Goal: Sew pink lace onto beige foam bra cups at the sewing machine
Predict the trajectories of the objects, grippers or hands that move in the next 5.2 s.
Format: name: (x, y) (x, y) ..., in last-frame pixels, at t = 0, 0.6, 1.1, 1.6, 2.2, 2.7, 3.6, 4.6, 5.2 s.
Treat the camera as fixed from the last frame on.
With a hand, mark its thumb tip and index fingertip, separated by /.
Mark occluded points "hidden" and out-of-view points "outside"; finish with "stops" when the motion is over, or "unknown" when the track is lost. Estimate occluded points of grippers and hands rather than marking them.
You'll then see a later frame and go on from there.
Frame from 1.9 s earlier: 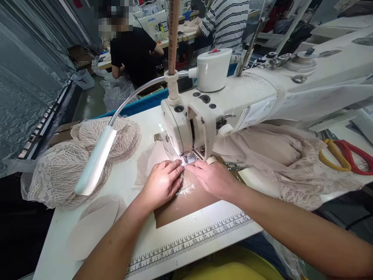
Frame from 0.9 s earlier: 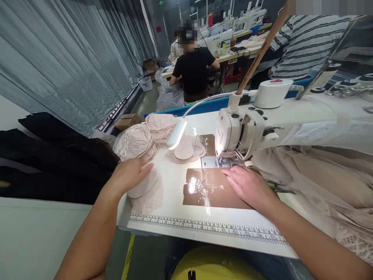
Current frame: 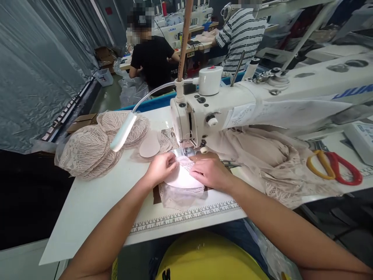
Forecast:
beige foam bra cup with pink lace: (183, 180) (186, 186) (183, 186) (183, 185) (178, 182) (177, 181) (175, 179) (173, 175) (171, 165)
left hand: (176, 163)/(175, 164) (185, 173)/(188, 166) (186, 173)/(186, 156) (185, 172)/(186, 155) (181, 169)/(186, 162) (182, 170)/(182, 167) (180, 172)/(190, 165) (180, 167)/(190, 160) (183, 169)/(187, 157)
right hand: (194, 171)/(198, 178) (192, 168)/(188, 162) (191, 166)/(191, 163) (191, 164)/(191, 163) (198, 163)/(195, 167) (196, 165)/(194, 170) (195, 165)/(189, 166) (195, 163)/(189, 163) (196, 162)/(188, 160)

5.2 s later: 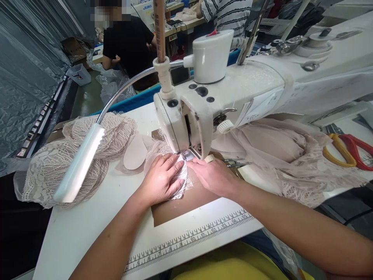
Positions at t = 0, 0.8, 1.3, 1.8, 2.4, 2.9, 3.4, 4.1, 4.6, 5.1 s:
beige foam bra cup with pink lace: (168, 173) (164, 168) (165, 166) (165, 165) (165, 165) (166, 165) (166, 166) (166, 165) (165, 165) (163, 161)
left hand: (183, 180)/(186, 163) (181, 180)/(188, 167) (183, 181)/(187, 167) (178, 182)/(183, 173) (178, 186)/(182, 180) (177, 189)/(179, 182) (182, 195)/(189, 185) (183, 187)/(189, 177) (181, 177)/(186, 166) (181, 176)/(186, 166)
right hand: (197, 167)/(187, 165) (196, 170)/(188, 167) (198, 171)/(193, 171) (193, 191)/(191, 188) (189, 176)/(185, 176) (193, 176)/(195, 183) (197, 182)/(193, 184) (199, 185)/(197, 188) (199, 184)/(197, 187) (200, 175)/(195, 178)

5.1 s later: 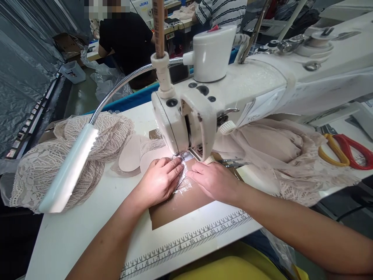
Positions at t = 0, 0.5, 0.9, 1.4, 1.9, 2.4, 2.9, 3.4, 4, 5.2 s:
beige foam bra cup with pink lace: (161, 162) (158, 157) (156, 155) (152, 163) (153, 176) (142, 180) (137, 179) (157, 174) (157, 173) (157, 169)
left hand: (180, 178)/(185, 166) (176, 173)/(183, 164) (174, 170)/(180, 162) (178, 182)/(174, 164) (176, 203)/(187, 192) (171, 175)/(167, 184) (169, 174)/(167, 180) (171, 193)/(176, 179) (183, 190)/(188, 175) (184, 184)/(185, 168)
right hand: (199, 176)/(194, 179) (198, 170)/(186, 165) (197, 168)/(186, 165) (197, 169)/(186, 166) (197, 169)/(188, 169) (191, 177)/(187, 168) (175, 178)/(178, 175) (208, 214)/(195, 205) (201, 190)/(192, 188) (200, 186)/(191, 183)

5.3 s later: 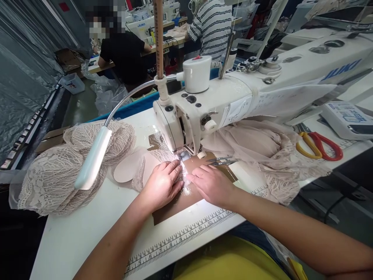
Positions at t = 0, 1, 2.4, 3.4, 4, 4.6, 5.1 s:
beige foam bra cup with pink lace: (157, 168) (154, 165) (154, 179) (173, 209) (174, 216) (175, 216) (177, 218)
small metal thread snips: (220, 161) (220, 161) (220, 161) (221, 169) (181, 182) (182, 182) (179, 186)
left hand: (182, 181)/(183, 168) (179, 175)/(181, 163) (168, 190)/(175, 192) (171, 187)/(169, 187) (173, 189)/(177, 187) (172, 192)/(173, 195) (176, 191)/(170, 200)
right hand: (197, 182)/(188, 179) (195, 178)/(186, 174) (216, 169)/(207, 166) (218, 171)/(212, 171) (178, 186)/(169, 183) (179, 183)/(174, 183) (177, 188)/(172, 187)

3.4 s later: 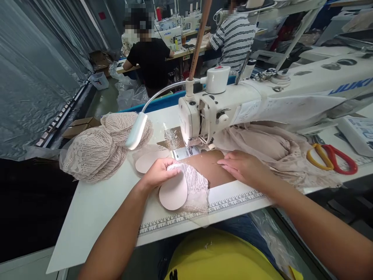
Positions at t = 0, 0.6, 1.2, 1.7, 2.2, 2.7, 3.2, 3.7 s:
beige foam bra cup with pink lace: (182, 189) (182, 193) (183, 194) (185, 196) (189, 196) (187, 180) (190, 181) (182, 174)
small metal thread snips: (228, 163) (192, 166) (192, 166) (190, 168) (194, 166) (204, 159) (200, 162) (199, 164)
left hand: (183, 171)/(179, 172) (184, 172)/(187, 172) (184, 174)/(183, 178) (186, 174)/(180, 182) (185, 174)/(182, 178) (182, 157)/(180, 160) (193, 168)/(192, 159) (181, 163)/(189, 153)
right hand: (225, 165)/(219, 165) (189, 170)/(181, 167) (189, 169)/(185, 169) (187, 172)/(183, 171) (189, 170)/(193, 174) (200, 162)/(204, 166) (200, 164)/(194, 160) (201, 166)/(194, 161)

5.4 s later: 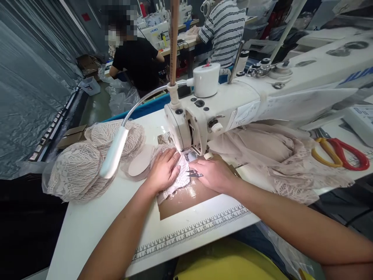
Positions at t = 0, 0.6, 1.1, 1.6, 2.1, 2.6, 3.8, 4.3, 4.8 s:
beige foam bra cup with pink lace: (140, 163) (140, 163) (140, 163) (140, 163) (140, 163) (140, 163) (170, 213) (174, 215) (176, 216)
beige foam bra cup with pink lace: (173, 174) (178, 220) (199, 243) (201, 234) (195, 221) (196, 221) (216, 219) (217, 214) (217, 214)
small metal thread snips: (195, 174) (196, 180) (197, 182) (202, 182) (194, 180) (202, 181) (183, 176) (183, 177) (182, 172)
left hand: (179, 166)/(181, 156) (161, 200)/(160, 184) (187, 199)/(186, 194) (192, 192)/(190, 191) (190, 188)/(187, 192) (171, 179)/(168, 175) (180, 187)/(179, 181) (180, 184)/(181, 187) (182, 185)/(181, 190)
right hand: (195, 173)/(194, 172) (195, 183)/(186, 179) (195, 191)/(181, 178) (196, 183)/(184, 176) (192, 186)/(184, 184) (195, 188)/(188, 180) (177, 183)/(176, 185) (184, 180)/(177, 177) (180, 179)/(178, 175)

